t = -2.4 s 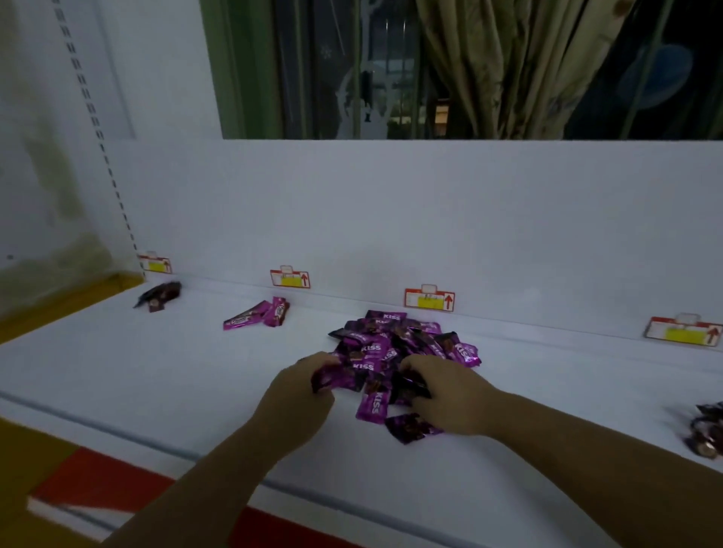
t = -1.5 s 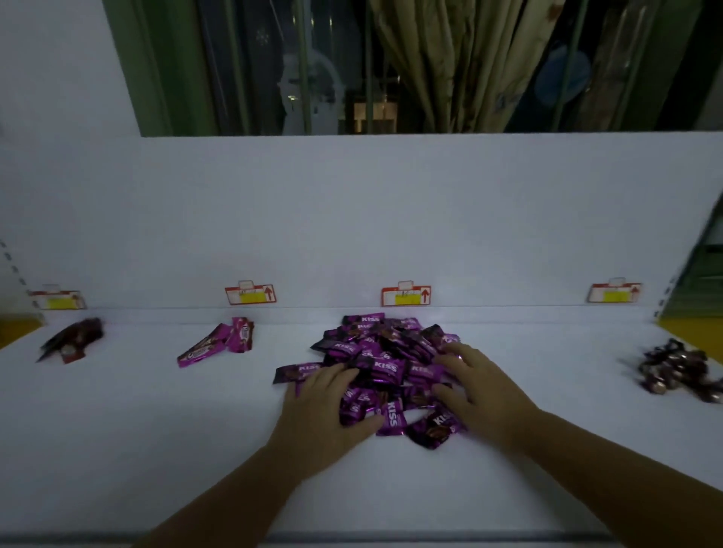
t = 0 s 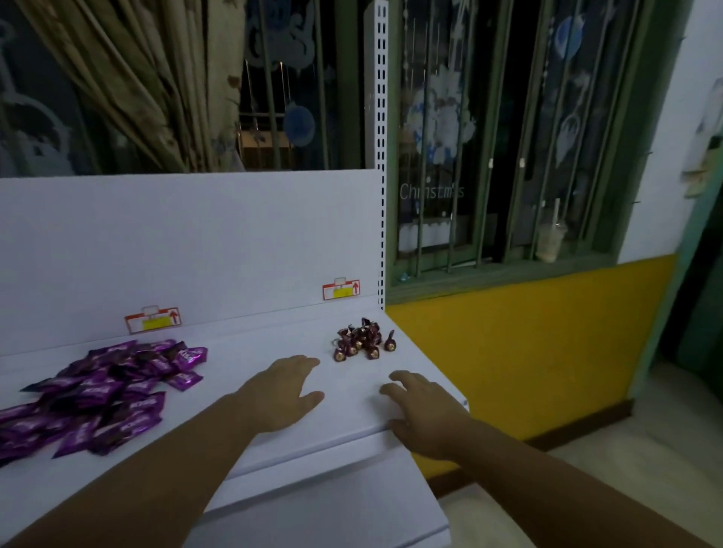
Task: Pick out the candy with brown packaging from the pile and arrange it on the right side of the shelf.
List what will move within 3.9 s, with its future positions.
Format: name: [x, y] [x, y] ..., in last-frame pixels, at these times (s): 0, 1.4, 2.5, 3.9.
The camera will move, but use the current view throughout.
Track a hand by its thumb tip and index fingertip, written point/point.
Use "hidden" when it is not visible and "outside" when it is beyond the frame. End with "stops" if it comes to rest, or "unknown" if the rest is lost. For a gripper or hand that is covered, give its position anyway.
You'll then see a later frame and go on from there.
brown twist-wrapped candy: hidden hidden [335, 329] [324, 314]
brown twist-wrapped candy: hidden hidden [369, 359] [336, 311]
bunch of brown candies: [363, 340] [363, 372] [348, 380] hidden
left hand: [324, 388]/[320, 353] [371, 378]/[364, 334] [339, 330]/[337, 321] [319, 313]/[319, 311]
right hand: [386, 416]/[377, 378] [363, 334]/[351, 331] [371, 357]/[371, 355] [339, 315]/[338, 312]

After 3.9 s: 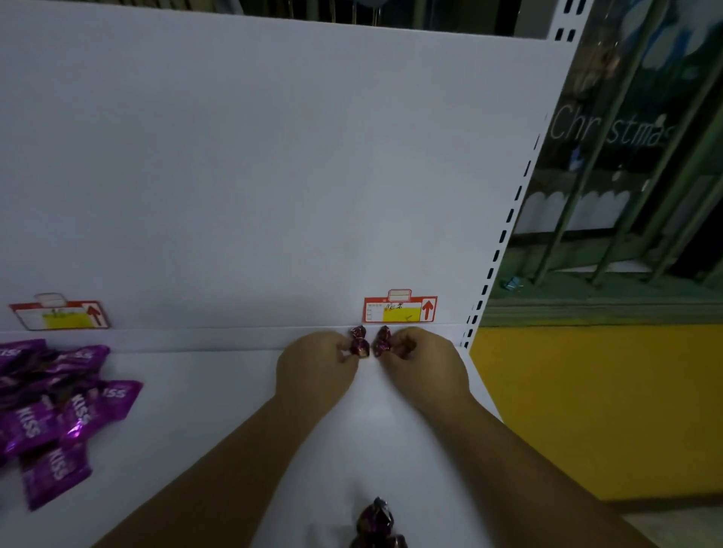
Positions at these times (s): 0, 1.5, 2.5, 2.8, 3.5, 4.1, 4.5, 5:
brown twist-wrapped candy: hidden [454, 525] [395, 343] stops
brown twist-wrapped candy: [376, 517] [395, 446] [386, 377] [387, 364] [415, 342] stops
brown twist-wrapped candy: outside outside outside outside outside outside outside [354, 373]
brown twist-wrapped candy: outside outside outside outside outside outside outside [388, 377]
left hand: [351, 343]/[353, 334] [401, 466]/[409, 455] [390, 390]/[387, 375] [383, 378]/[383, 359] [355, 351]/[353, 339] [358, 518]/[379, 509] outside/[381, 541] [355, 378]/[341, 383]
right hand: [386, 349]/[386, 344] outside/[444, 535] [410, 337]/[405, 341] [384, 375]/[382, 366] [418, 348]/[423, 356] [416, 479]/[394, 464] outside/[398, 531] [386, 374]/[386, 363]

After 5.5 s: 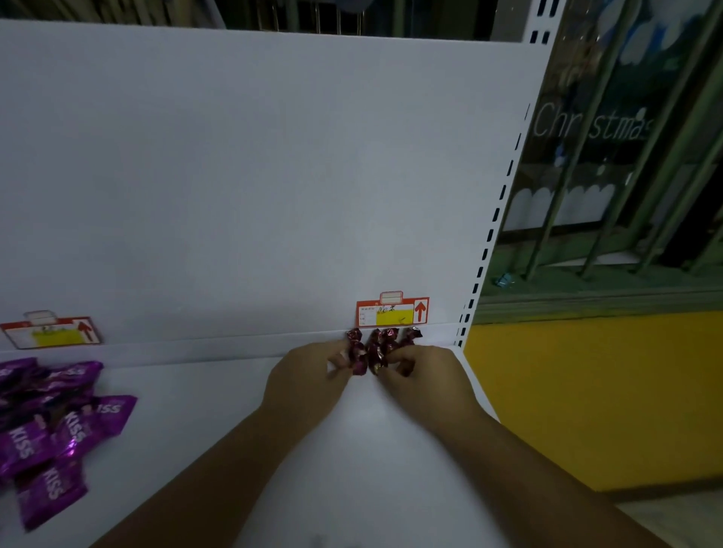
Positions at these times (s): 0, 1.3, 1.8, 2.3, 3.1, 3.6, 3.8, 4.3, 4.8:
brown twist-wrapped candy: outside outside outside [434, 409] [402, 360] stops
brown twist-wrapped candy: outside outside outside [391, 514] [393, 381] [431, 349] [417, 357] stops
left hand: [357, 358]/[358, 354] [366, 396]/[364, 397] unknown
right hand: [377, 360]/[379, 353] [397, 426]/[397, 435] outside [424, 420]/[432, 421] [408, 363]/[408, 358] [423, 356]/[425, 351] [405, 364]/[410, 356] [407, 364]/[409, 357] [415, 362]/[413, 357]

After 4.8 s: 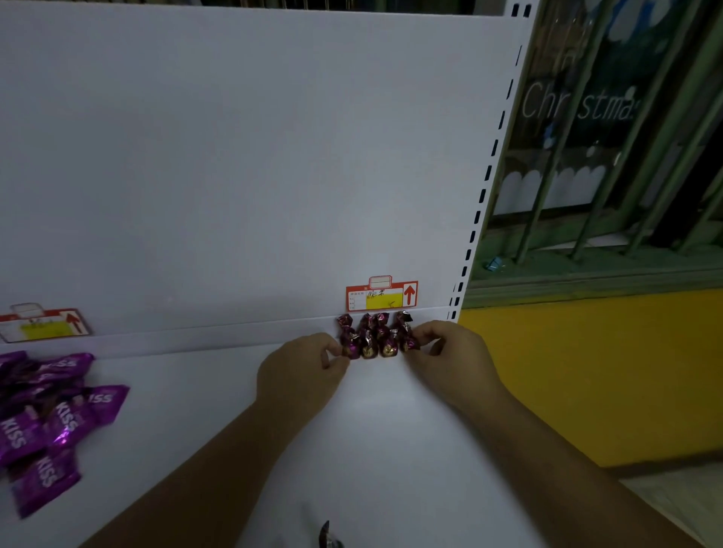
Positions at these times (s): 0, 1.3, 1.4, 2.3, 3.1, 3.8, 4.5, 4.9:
brown twist-wrapped candy: outside outside outside [347, 373] [352, 361] stops
brown twist-wrapped candy: outside outside outside [373, 376] [371, 360] stops
brown twist-wrapped candy: outside outside outside outside outside outside outside [414, 536]
brown twist-wrapped candy: outside outside outside outside outside outside outside [372, 530]
left hand: [345, 348]/[343, 348] [323, 369]/[319, 363] [309, 426]/[309, 416] [350, 375]/[347, 373] [353, 356]/[348, 361] [358, 360]/[348, 330] [333, 440]/[341, 416] outside/[356, 522]
right hand: [406, 345]/[404, 341] [374, 376]/[391, 387] [354, 430]/[356, 430] [365, 380]/[369, 374] [376, 361]/[377, 354] [374, 360]/[372, 348] outside/[401, 547] outside/[396, 536]

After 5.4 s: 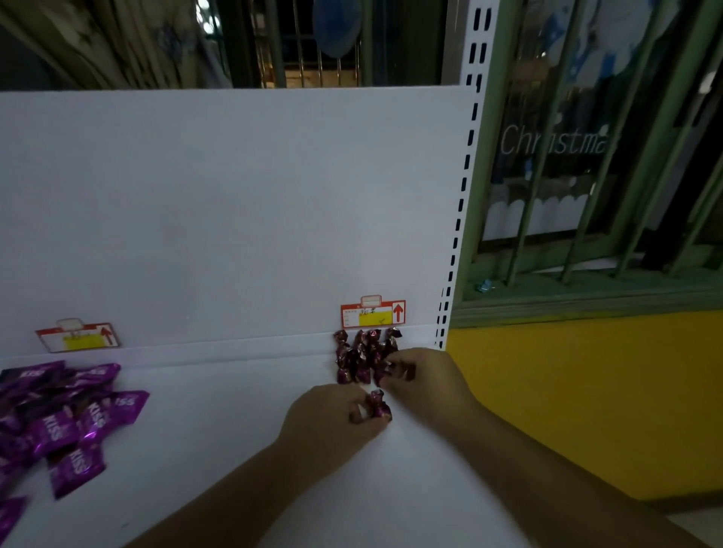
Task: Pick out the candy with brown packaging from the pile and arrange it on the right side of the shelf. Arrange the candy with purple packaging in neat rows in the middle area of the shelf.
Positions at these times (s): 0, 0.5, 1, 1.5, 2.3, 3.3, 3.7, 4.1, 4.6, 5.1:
pile of purple KISS packets: [56, 420] [56, 420] [56, 420] [56, 420] [56, 420] [56, 420] [56, 420] [56, 420] outside outside
brown twist-wrapped candy: [377, 404] [376, 400] [394, 369] [395, 370] hidden hidden hidden hidden hidden hidden
left hand: [388, 407]/[357, 419] [385, 409]/[368, 404] [342, 383]/[323, 349] [345, 363]/[354, 359] [375, 369]/[358, 328] [312, 380]/[295, 360] [26, 474]/[45, 429] outside outside outside
right hand: [380, 377]/[378, 366] [370, 418]/[377, 407] [405, 371]/[390, 374] [396, 362]/[383, 353] [388, 366]/[377, 349] [345, 425]/[333, 411] outside/[145, 489] outside outside outside/[40, 393]

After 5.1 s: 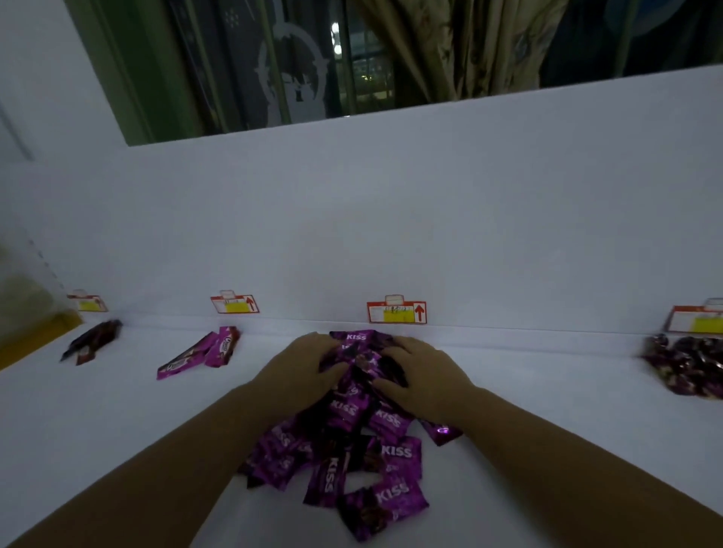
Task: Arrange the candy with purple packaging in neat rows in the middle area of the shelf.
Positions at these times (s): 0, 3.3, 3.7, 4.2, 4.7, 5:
pile of purple KISS packets: [352, 418] [564, 420] stops
purple KISS packet: hidden [381, 443] [369, 380] [377, 363] stops
purple KISS packet: hidden [255, 396] [257, 396] [309, 353] [330, 348] [331, 348]
left hand: [350, 360]/[351, 359] [329, 334]/[335, 325] [259, 404]/[277, 380] [312, 350]/[313, 345] [332, 339]/[338, 337] [331, 341]/[337, 343]
right hand: [369, 378]/[377, 354] [392, 459]/[373, 432] [367, 389]/[371, 373] [373, 372]/[384, 365] [377, 371]/[386, 371] [381, 368]/[388, 366]

